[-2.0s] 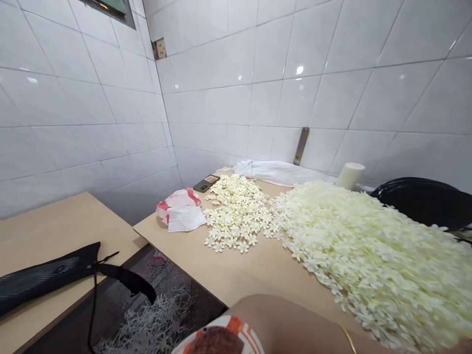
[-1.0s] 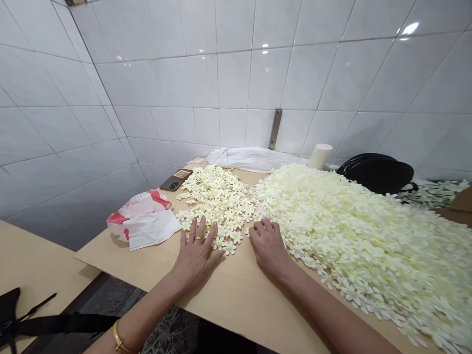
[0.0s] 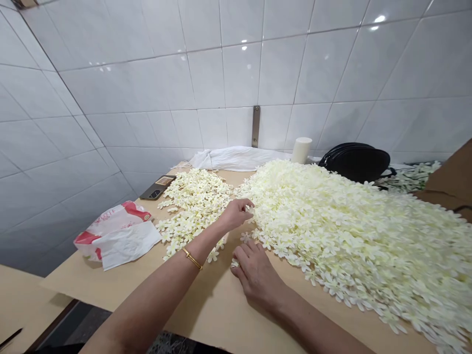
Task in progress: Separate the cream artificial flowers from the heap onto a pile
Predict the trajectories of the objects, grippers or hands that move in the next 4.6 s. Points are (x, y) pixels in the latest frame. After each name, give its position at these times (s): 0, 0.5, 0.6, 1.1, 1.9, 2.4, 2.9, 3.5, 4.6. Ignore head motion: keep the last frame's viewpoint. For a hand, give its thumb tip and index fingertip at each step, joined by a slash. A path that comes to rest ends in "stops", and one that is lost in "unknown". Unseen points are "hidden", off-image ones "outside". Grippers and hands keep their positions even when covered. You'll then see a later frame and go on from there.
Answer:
small bunch of cream artificial flowers: (250, 209) (225, 216) (216, 216) (248, 217) (254, 221) (256, 218) (257, 218) (265, 221) (263, 219)
left hand: (250, 214)/(253, 210) (226, 218)/(226, 215) (218, 218)/(220, 218) (242, 215)/(243, 224) (252, 215)/(250, 229) (253, 214)/(251, 228) (255, 213)/(258, 225) (266, 221)/(264, 228) (266, 221)/(260, 226)
right hand: (236, 265)/(234, 266) (230, 267)/(228, 268) (232, 263)/(228, 266) (251, 219)/(247, 215) (257, 211)/(260, 224) (257, 209)/(267, 225) (258, 211)/(262, 219) (267, 204)/(274, 224) (263, 207)/(270, 224)

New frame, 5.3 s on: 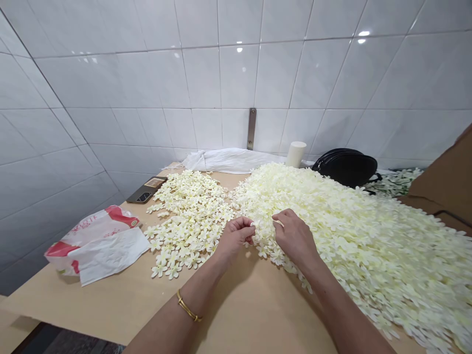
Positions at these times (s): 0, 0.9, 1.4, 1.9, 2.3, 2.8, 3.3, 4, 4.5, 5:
small bunch of cream artificial flowers: (254, 230) (262, 228) (257, 230) (264, 230) (254, 230) (262, 229) (257, 231) (263, 231) (255, 230) (261, 231)
right hand: (276, 220)/(271, 225) (262, 213)/(269, 230) (256, 222)/(259, 226) (265, 211)/(272, 231) (263, 224)/(261, 226) (263, 215)/(270, 233) (258, 220)/(258, 228) (264, 213)/(272, 235) (255, 226)/(257, 230) (262, 215)/(272, 234)

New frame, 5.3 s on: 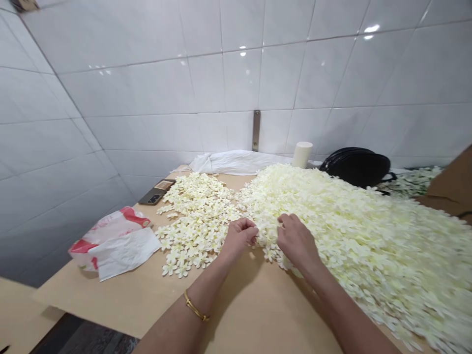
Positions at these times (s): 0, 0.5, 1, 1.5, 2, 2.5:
small bunch of cream artificial flowers: (257, 231) (265, 230) (269, 231) (270, 231) (266, 229) (269, 236)
left hand: (263, 232)/(260, 234) (269, 230)/(264, 236) (271, 234)/(265, 236) (273, 235)/(268, 229) (268, 230)/(260, 229) (270, 227)/(263, 228)
right hand: (284, 227)/(279, 228) (267, 224)/(272, 236) (275, 215)/(285, 237) (270, 216)/(291, 235) (265, 226)/(277, 237) (266, 217)/(279, 240)

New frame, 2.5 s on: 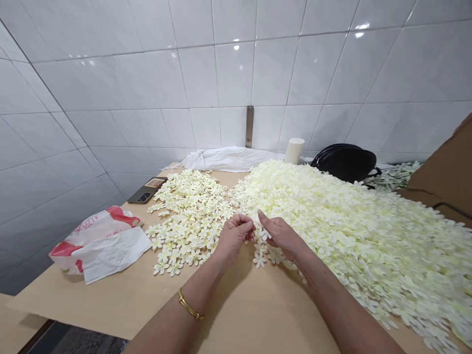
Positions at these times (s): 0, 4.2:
small bunch of cream artificial flowers: (258, 231) (233, 249)

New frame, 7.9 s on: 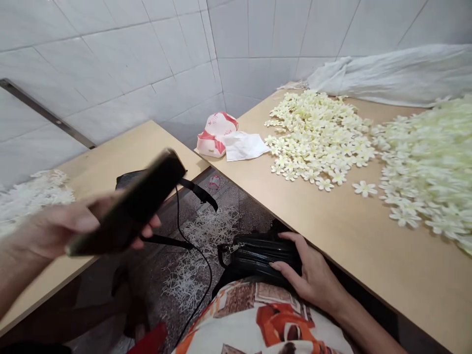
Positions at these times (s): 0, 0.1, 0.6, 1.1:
black zippered handbag: (260, 261) (258, 265) (258, 284) (281, 266)
dark smartphone: (129, 208) (160, 263) (252, 271) (282, 249)
left hand: (113, 207)/(159, 197) (131, 275)/(188, 243) (253, 279)/(255, 275) (263, 259)/(256, 238)
right hand: (278, 259)/(278, 236) (270, 266)/(278, 232) (277, 294)/(269, 265) (323, 281)/(317, 280)

